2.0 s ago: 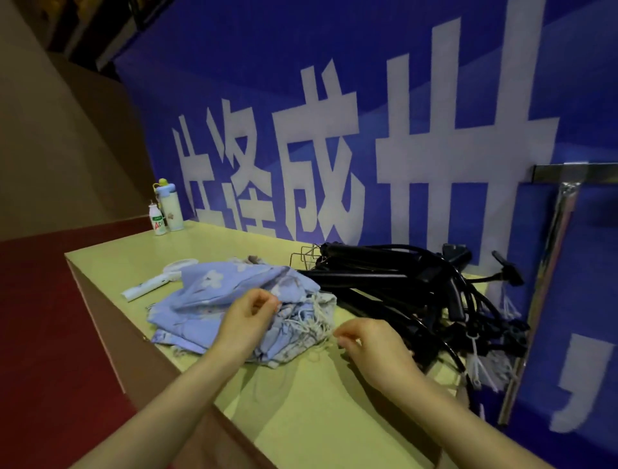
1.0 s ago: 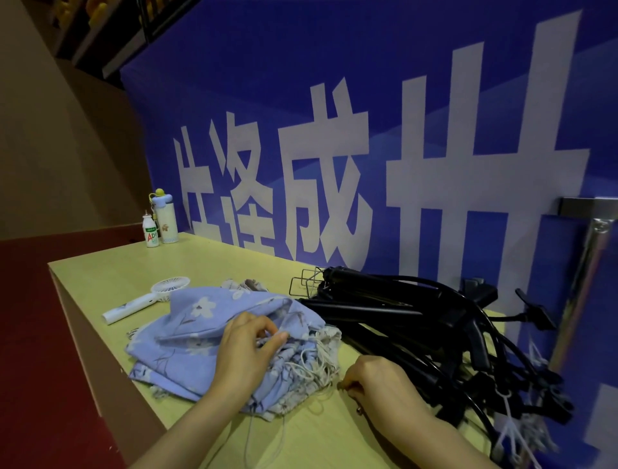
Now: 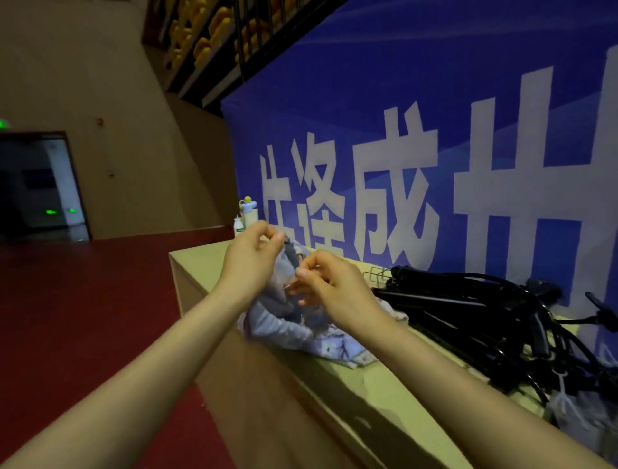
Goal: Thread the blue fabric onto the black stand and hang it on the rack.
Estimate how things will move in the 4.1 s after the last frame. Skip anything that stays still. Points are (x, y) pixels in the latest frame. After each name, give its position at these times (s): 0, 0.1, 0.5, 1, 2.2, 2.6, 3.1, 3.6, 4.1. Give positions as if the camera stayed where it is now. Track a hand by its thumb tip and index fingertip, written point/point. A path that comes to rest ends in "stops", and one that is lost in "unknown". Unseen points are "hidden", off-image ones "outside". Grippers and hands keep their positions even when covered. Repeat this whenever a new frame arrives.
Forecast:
blue floral drawstring bag: (275, 305) (255, 312) (267, 378) (333, 346) (339, 348) (301, 341) (246, 338) (246, 352) (256, 353)
black hand pump (stand): (459, 285) (459, 285) (459, 285) (466, 287) (451, 257) (401, 223) (351, 256) (357, 263) (359, 272)
small metal inflation needle: (293, 281) (267, 300) hidden hidden hidden hidden hidden hidden hidden
left hand: (281, 231)/(280, 245) (259, 227)/(251, 243) (284, 234)/(279, 249) (336, 246)/(334, 263) (353, 245)/(349, 260) (292, 242)/(293, 250) (252, 222)/(252, 227) (269, 229)/(263, 238) (284, 232)/(273, 240)
right hand: (296, 267)/(297, 276) (268, 282)/(273, 287) (276, 305)/(287, 311) (399, 274)/(407, 266) (449, 254)/(468, 246) (428, 235)/(439, 217) (394, 266)/(389, 238) (388, 266)/(380, 236) (396, 281)/(384, 250)

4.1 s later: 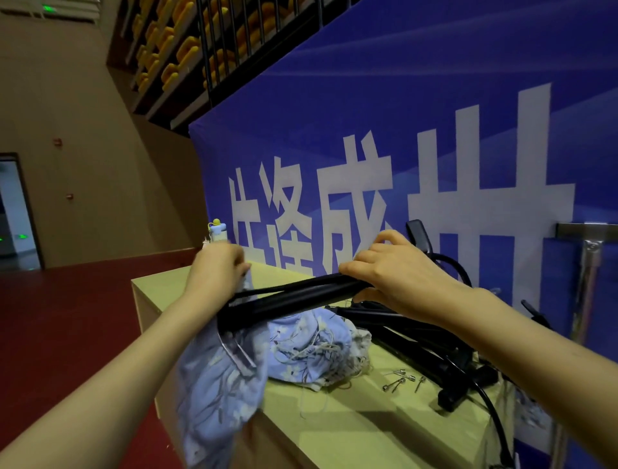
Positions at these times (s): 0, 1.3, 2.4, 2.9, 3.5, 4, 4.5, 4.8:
blue floral drawstring bag: (220, 382) (344, 378) outside outside outside outside outside outside
black hand pump (stand): (323, 292) (322, 221) outside outside outside outside outside outside
left hand: (246, 258)/(235, 266) (288, 223)/(314, 246) outside outside outside (593, 265)/outside (599, 278)/outside outside
right hand: (351, 301)/(339, 273) (335, 283)/(344, 263) outside outside outside outside outside outside

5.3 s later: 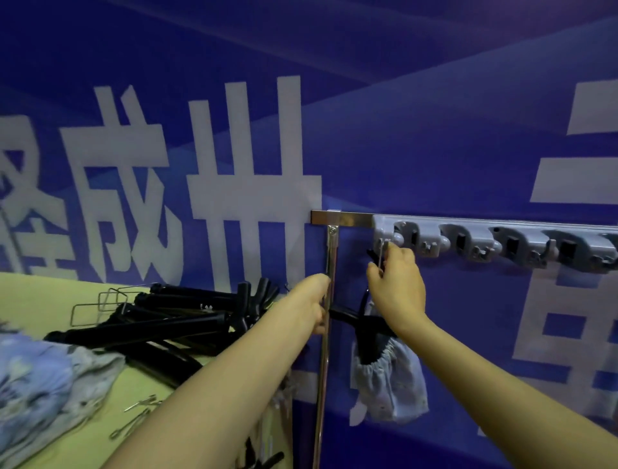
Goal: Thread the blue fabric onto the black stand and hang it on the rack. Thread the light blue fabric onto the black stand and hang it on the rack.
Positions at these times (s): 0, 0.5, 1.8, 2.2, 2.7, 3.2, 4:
blue floral drawstring bag: (391, 382) (352, 405) stops
light blue drawstring bag with flowers and branches: (29, 387) (29, 387) (29, 387) (29, 387) outside outside outside
small metal inflation needle: (127, 425) hidden (112, 423) (55, 405) hidden hidden hidden
left hand: (332, 284)/(341, 303) (198, 285)/(208, 301) (100, 417)/(100, 423) (62, 403)/(62, 423) outside outside outside
right hand: (375, 261)/(383, 257) (233, 276)/(239, 273) (121, 413)/(122, 414) (63, 402)/(45, 416) (40, 391)/(30, 410) (40, 394)/(34, 416) outside

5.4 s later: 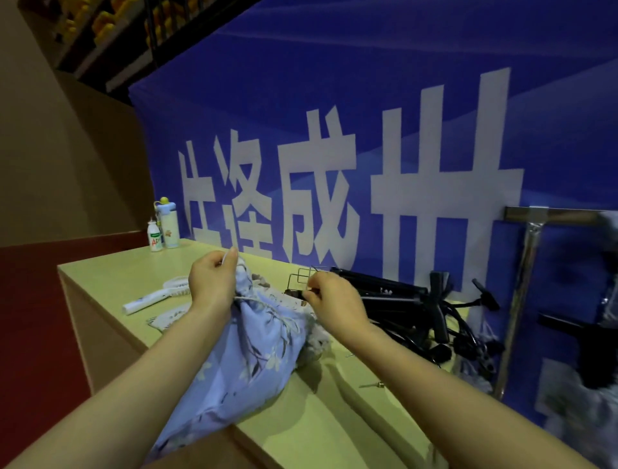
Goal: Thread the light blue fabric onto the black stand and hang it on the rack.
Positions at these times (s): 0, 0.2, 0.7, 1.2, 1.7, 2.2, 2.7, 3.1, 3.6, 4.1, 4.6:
light blue drawstring bag with flowers and branches: (241, 367) (248, 370) (246, 373) (252, 379) (233, 353) (195, 303) (179, 326) (168, 357) (192, 348) (198, 337) (228, 334)
black hand pump (stand): (381, 304) (367, 301) (368, 300) (367, 291) (353, 249) (308, 229) (291, 241) (268, 255) (254, 261) (229, 194) (239, 212)
left hand: (232, 247)/(227, 272) (241, 253)/(233, 277) (245, 288)/(266, 289) (285, 319)/(284, 320) (232, 274)/(245, 257) (171, 223)/(190, 201) (226, 270)/(238, 242) (193, 257)/(215, 238) (255, 291)/(245, 268) (243, 235)/(217, 235) (249, 243)/(233, 243)
right hand: (302, 288)/(309, 286) (336, 299)/(345, 282) (351, 302)/(361, 290) (351, 292)/(358, 276) (347, 261)/(357, 243) (321, 245)/(325, 217) (287, 252)/(277, 233) (278, 253)/(259, 242) (256, 259)/(243, 256) (215, 296)/(237, 298) (255, 238)/(238, 236)

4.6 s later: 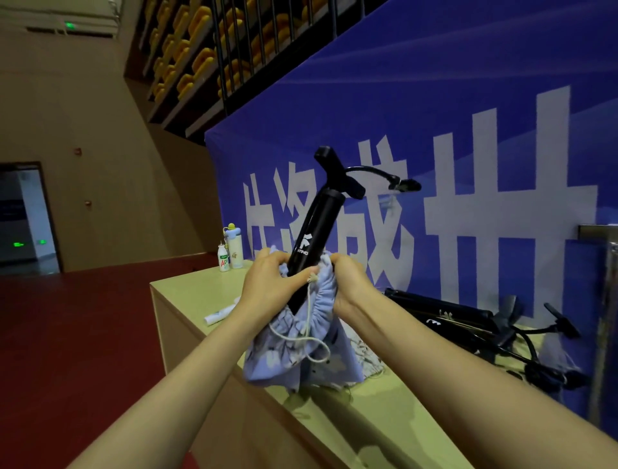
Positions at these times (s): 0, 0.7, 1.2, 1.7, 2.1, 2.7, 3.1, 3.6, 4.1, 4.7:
light blue drawstring bag with flowers and branches: (299, 343) (312, 338) (306, 333) (292, 307) (328, 328) (311, 313) (398, 313) outside outside outside
black hand pump (stand): (311, 240) (296, 254) (279, 259) (320, 239) (326, 258) (290, 234) (355, 207) outside outside outside
left hand: (316, 265)/(301, 265) (305, 273)/(293, 274) (290, 275)/(282, 280) (277, 237)/(274, 225) (354, 239)/(328, 229) (299, 191)/(275, 208) (375, 191)/(358, 203) outside outside outside
right hand: (321, 261)/(306, 259) (331, 263)/(336, 266) (341, 240)/(339, 253) (360, 217)/(351, 216) (345, 221)/(344, 217) (311, 227)/(313, 233) (403, 184)/(401, 196) outside outside outside

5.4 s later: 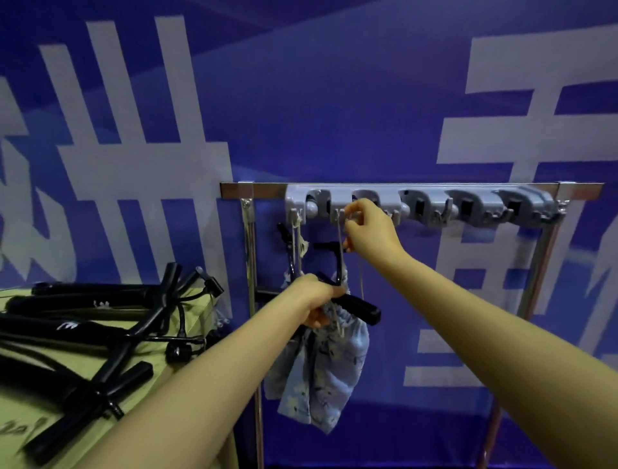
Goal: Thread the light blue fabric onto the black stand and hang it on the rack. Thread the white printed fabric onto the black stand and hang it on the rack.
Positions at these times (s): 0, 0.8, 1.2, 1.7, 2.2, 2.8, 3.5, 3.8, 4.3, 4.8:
light blue drawstring bag with flowers and branches: (328, 367) (262, 450) (262, 450) (262, 450) (262, 450) (262, 450) (262, 450) (262, 450) (262, 450) hidden
black hand pump (stand): (338, 308) (347, 328) (347, 328) (347, 328) hidden hidden hidden hidden hidden hidden
left hand: (347, 288)/(336, 299) (168, 343)/(171, 357) outside outside outside outside unknown
right hand: (355, 222)/(344, 215) (169, 307)/(166, 296) outside outside outside outside unknown

